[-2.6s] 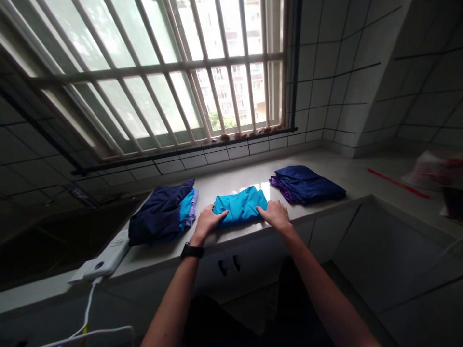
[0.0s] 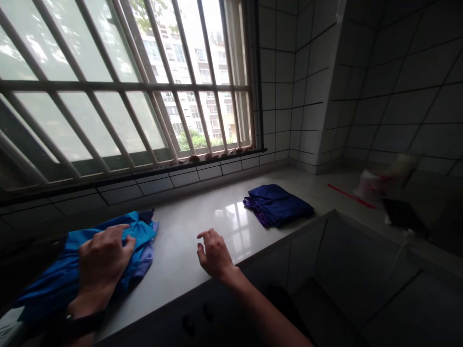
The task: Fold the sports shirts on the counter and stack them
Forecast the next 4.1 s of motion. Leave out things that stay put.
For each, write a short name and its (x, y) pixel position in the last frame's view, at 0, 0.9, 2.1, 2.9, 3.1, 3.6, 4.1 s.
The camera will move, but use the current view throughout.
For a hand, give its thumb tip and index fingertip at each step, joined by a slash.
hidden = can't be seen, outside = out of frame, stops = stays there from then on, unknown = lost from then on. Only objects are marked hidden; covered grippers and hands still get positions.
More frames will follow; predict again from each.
navy polo shirt with striped collar: (280, 203) (280, 203) (205, 229) (212, 223) (204, 223) (212, 224) (207, 228)
left hand: (133, 237)/(136, 231) (186, 241)/(193, 238) (185, 236)/(190, 235) (185, 240)/(188, 240) (165, 236)/(169, 236) (195, 241)/(189, 231) (166, 234)/(168, 235)
right hand: (199, 247)/(195, 240) (256, 200)/(254, 199) (216, 211)/(215, 203) (219, 219)/(217, 219) (222, 208)/(217, 209) (215, 217)/(215, 201) (220, 215)/(220, 203)

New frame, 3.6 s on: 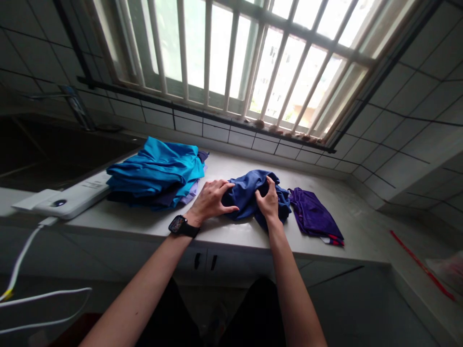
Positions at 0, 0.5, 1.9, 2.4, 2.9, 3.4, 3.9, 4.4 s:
left hand: (233, 201)/(232, 189) (215, 180)/(215, 181) (221, 191)/(219, 185) (220, 187)/(222, 180) (226, 195)/(227, 197) (213, 184)/(215, 185) (226, 192)/(226, 185) (226, 194)/(232, 195)
right hand: (258, 190)/(265, 176) (262, 191)/(267, 179) (275, 189)/(273, 183) (265, 183)/(270, 182) (257, 185)/(261, 185) (270, 185)/(263, 190) (269, 187)/(270, 180) (261, 195)/(256, 186)

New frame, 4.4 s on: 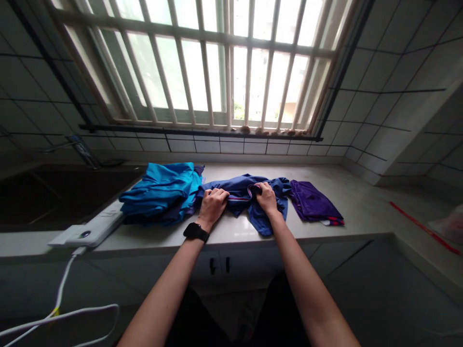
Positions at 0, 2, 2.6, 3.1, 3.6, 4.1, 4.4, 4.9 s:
navy polo shirt with striped collar: (245, 197) (256, 226) (234, 233) (224, 225) (225, 226) (232, 228) (229, 228) (236, 228)
left hand: (226, 199)/(231, 199) (236, 190)/(234, 193) (214, 193)/(212, 190) (197, 163)/(201, 159) (232, 200)/(233, 194) stops
right hand: (259, 193)/(253, 187) (289, 125)/(285, 135) (259, 209)/(259, 205) (268, 199)/(265, 196) (268, 198)/(263, 199) (265, 206)/(263, 202) (279, 223)/(283, 225) (275, 196)/(266, 194)

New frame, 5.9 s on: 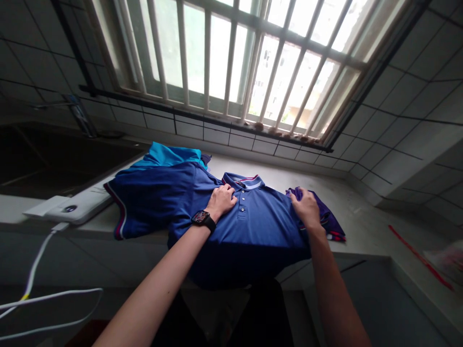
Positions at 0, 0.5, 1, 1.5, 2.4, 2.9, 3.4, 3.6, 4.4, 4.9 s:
navy polo shirt with striped collar: (235, 224) (234, 225) (236, 225) (235, 226) (230, 228) (232, 227) (229, 226) (227, 226) (230, 227) (250, 233)
left hand: (233, 197)/(233, 193) (234, 197)/(234, 193) (234, 197)/(235, 193) (234, 196)/(234, 192) (234, 196)/(234, 192) (233, 196)/(234, 193) (231, 197)/(233, 192) (233, 197)/(236, 188) (143, 174)/(130, 176) (235, 201)/(224, 201)
right hand: (290, 195)/(297, 189) (327, 216)/(341, 200) (331, 225)/(353, 222) (337, 227)/(353, 220) (282, 217)/(282, 212) (294, 199)/(290, 194) (239, 199)/(237, 189) stops

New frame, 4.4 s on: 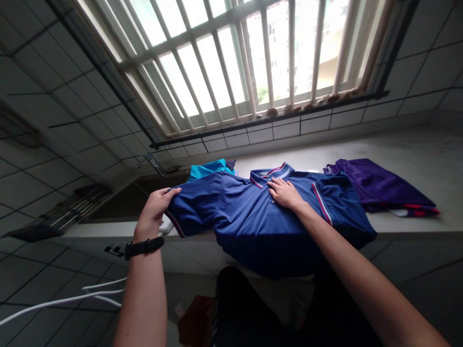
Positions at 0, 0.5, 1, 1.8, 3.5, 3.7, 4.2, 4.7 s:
navy polo shirt with striped collar: (264, 218) (283, 221) (285, 220) (281, 213) (281, 213) (281, 213) (281, 213) (281, 204)
left hand: (186, 190)/(181, 194) (258, 194)/(252, 196) (250, 217)/(249, 209) (226, 199)/(226, 183) unknown
right hand: (270, 190)/(267, 183) (269, 190)/(266, 182) (270, 190)/(267, 182) (278, 182)/(272, 176) (310, 189)/(307, 181) (312, 181)/(311, 174) (313, 177)/(311, 170) (316, 172)/(314, 159)

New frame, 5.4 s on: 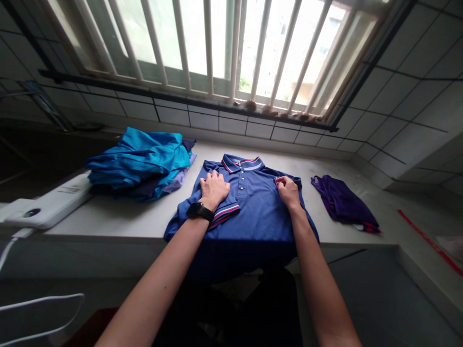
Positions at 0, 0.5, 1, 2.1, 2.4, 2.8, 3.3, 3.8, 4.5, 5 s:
navy polo shirt with striped collar: (242, 214) (242, 211) (244, 208) (249, 209) (247, 212) (244, 212) (241, 208) (248, 203) (247, 208) (244, 214)
left hand: (225, 183)/(221, 179) (225, 183)/(222, 180) (224, 183)/(223, 179) (211, 186)/(211, 190) (188, 149)/(187, 151) (213, 184)/(212, 178) (211, 179)/(205, 167) (213, 153)/(212, 149) (207, 172)/(203, 171) (199, 209)/(197, 213)
right hand: (281, 183)/(274, 182) (280, 186)/(272, 185) (279, 188)/(271, 188) (276, 188)/(269, 190) (275, 188)/(268, 190) (275, 188)/(268, 191) (274, 185)/(278, 175) (275, 167)/(274, 163) (279, 183)/(286, 186) (283, 218)/(283, 219)

